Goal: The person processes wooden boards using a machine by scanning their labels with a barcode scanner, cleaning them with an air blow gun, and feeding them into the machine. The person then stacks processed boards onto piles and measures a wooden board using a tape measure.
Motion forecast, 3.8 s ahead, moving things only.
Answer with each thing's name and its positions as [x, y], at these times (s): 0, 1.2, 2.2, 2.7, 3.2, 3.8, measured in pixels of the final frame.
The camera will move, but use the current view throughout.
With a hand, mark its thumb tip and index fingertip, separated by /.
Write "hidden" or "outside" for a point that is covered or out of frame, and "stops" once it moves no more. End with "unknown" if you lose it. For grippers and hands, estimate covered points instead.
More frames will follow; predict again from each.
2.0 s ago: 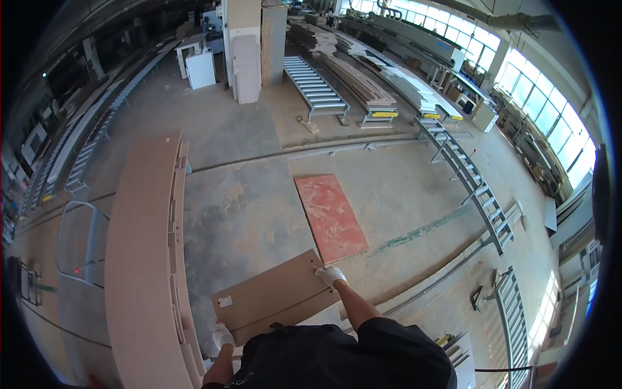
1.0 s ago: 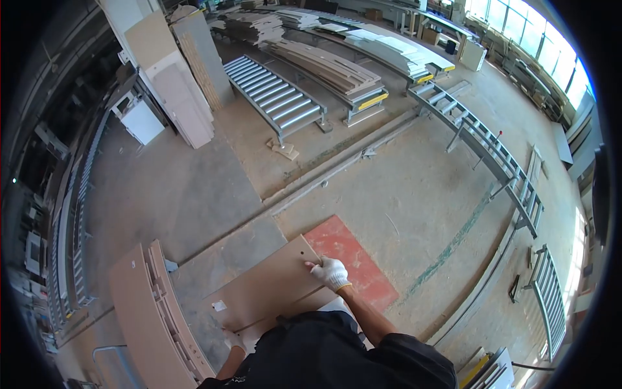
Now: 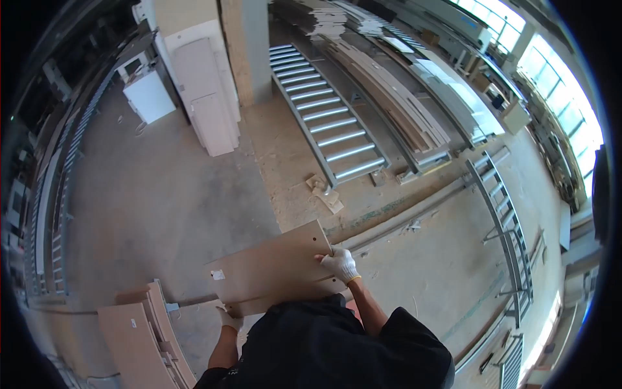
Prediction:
pair of brown drilled boards: [277, 270] [147, 45] [164, 60] [162, 67] [162, 81] hidden
left hand: [214, 304]/[231, 297] [163, 100]/[172, 101] [214, 121]/[219, 120] [214, 130]/[219, 130] [220, 186]/[222, 186] [261, 246]/[262, 245]
right hand: [316, 257]/[321, 252] [182, 59]/[185, 53] [185, 74]/[188, 71] [188, 77]/[186, 73] [172, 166]/[173, 167] [183, 285]/[182, 284]

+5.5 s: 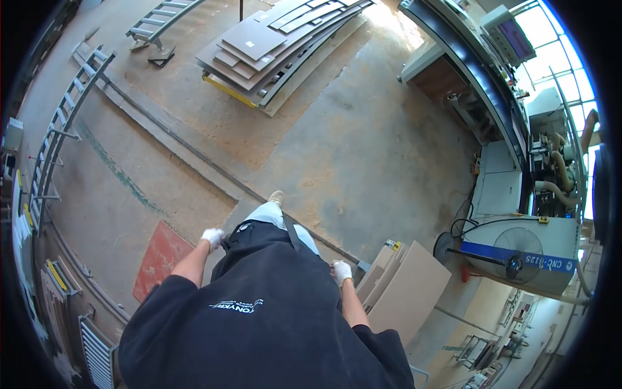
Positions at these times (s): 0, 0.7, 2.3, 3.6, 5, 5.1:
small square brown board: [253, 39] [253, 39] [255, 29] [467, 70] [474, 81] [475, 81]
black barcode scanner: hidden hidden hidden [513, 65] [493, 71] [493, 71]
left hand: [223, 235]/[222, 239] [289, 110]/[287, 117] [278, 10]/[278, 12] [472, 53]/[471, 53] [479, 63]/[478, 65] [480, 63]/[478, 65]
right hand: [331, 262]/[329, 265] [393, 127]/[393, 128] [390, 68]/[392, 73] [475, 90]/[473, 90] [493, 70]/[492, 72] [492, 69]/[492, 71]

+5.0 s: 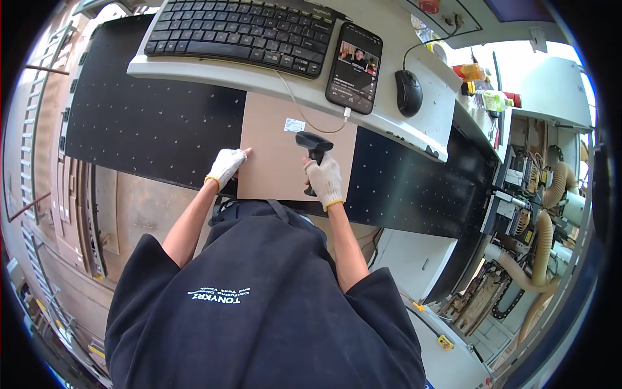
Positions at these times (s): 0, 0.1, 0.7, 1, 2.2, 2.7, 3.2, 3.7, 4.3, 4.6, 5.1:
small square brown board: [294, 149] [295, 148] [268, 142] [234, 140] [227, 133] [226, 138] [223, 138] stops
black barcode scanner: [314, 158] [315, 156] [460, 126] [446, 98] [445, 104] stops
left hand: [251, 149]/[242, 163] [250, 150]/[243, 165] [211, 133]/[205, 139] [183, 142]/[173, 128] [209, 162]/[211, 128] [210, 168]/[211, 134] [208, 167]/[209, 133] stops
right hand: [306, 161]/[311, 159] [306, 159]/[310, 159] [439, 128]/[457, 130] [439, 107]/[457, 106] unknown

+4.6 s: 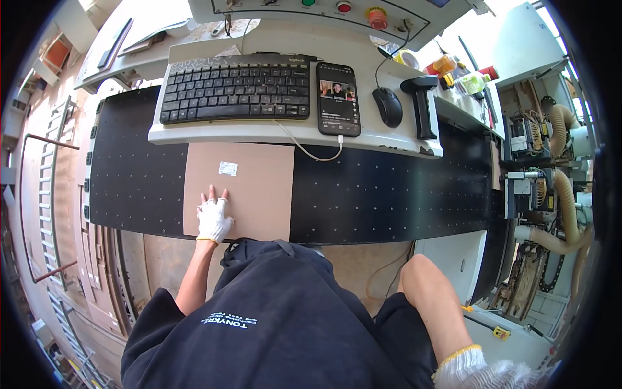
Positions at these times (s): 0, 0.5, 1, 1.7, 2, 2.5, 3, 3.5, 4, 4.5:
small square brown board: [239, 192] [239, 191] [240, 192] [246, 194] [278, 202] [379, 228] [439, 237] [469, 233] [479, 234] [479, 232]
left hand: [232, 221]/[225, 191] [231, 221]/[225, 192] [233, 224]/[225, 194] [214, 220]/[200, 189] [245, 227]/[237, 189] [363, 245]/[372, 215] [432, 262]/[439, 237] [469, 253]/[473, 235] [475, 248]/[478, 235] [435, 256]/[429, 250]

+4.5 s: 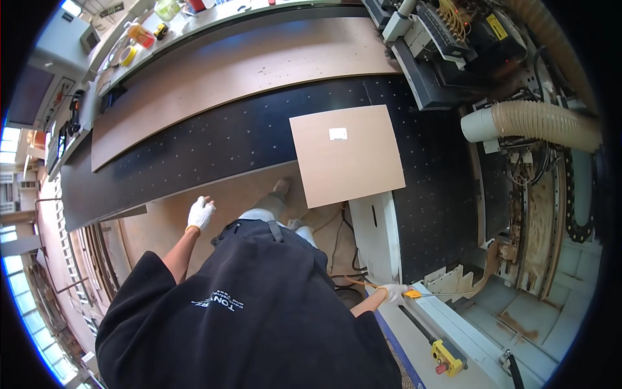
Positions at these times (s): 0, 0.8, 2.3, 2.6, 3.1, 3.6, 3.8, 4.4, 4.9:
yellow air blow gun: [412, 294] [236, 183] [158, 154] [188, 139] [241, 147] [156, 163] [150, 161] [155, 150] [253, 137]
left hand: [211, 204]/[210, 197] [156, 149]/[151, 143] [138, 142]/[125, 142] [138, 141]/[127, 141] [139, 140]/[128, 141] [137, 140]/[124, 141] [138, 142]/[124, 141] [138, 144]/[128, 141] [140, 138]/[130, 140]
right hand: [412, 283]/[402, 287] [228, 190]/[245, 195] [165, 164]/[179, 165] [198, 150]/[214, 160] [264, 159]/[269, 180] [176, 181]/[192, 192] [174, 180]/[189, 188] [184, 171]/[199, 182] [306, 164]/[310, 184]

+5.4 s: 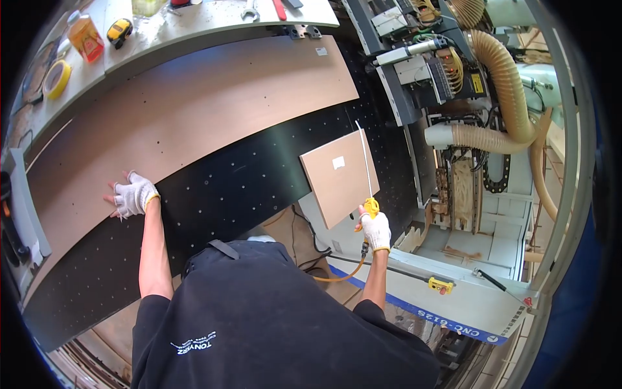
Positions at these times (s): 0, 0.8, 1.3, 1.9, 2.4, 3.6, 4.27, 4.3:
small square brown board: [340, 176] [340, 176] [340, 176] [340, 176] [341, 170] [341, 172] [330, 137] [329, 135]
yellow air blow gun: [371, 207] [407, 253] [398, 254] [387, 256] stops
long brown drilled board: [160, 131] [244, 109] [244, 109] [192, 120] [163, 122] [108, 166] [145, 212] [146, 212]
left hand: [126, 171]/[108, 185] [183, 195]/[161, 195] [233, 180]/[209, 174] [209, 132]/[185, 143] [170, 141]/[152, 157] [183, 136]/[162, 122] [196, 188]/[167, 173] [198, 190]/[168, 175]
right hand: [359, 206]/[361, 220] [398, 251]/[394, 260] [394, 249]/[389, 256] [360, 212]/[346, 217] [343, 199]/[340, 214] [341, 203]/[354, 200] [342, 170]/[358, 164] [342, 168]/[358, 161]

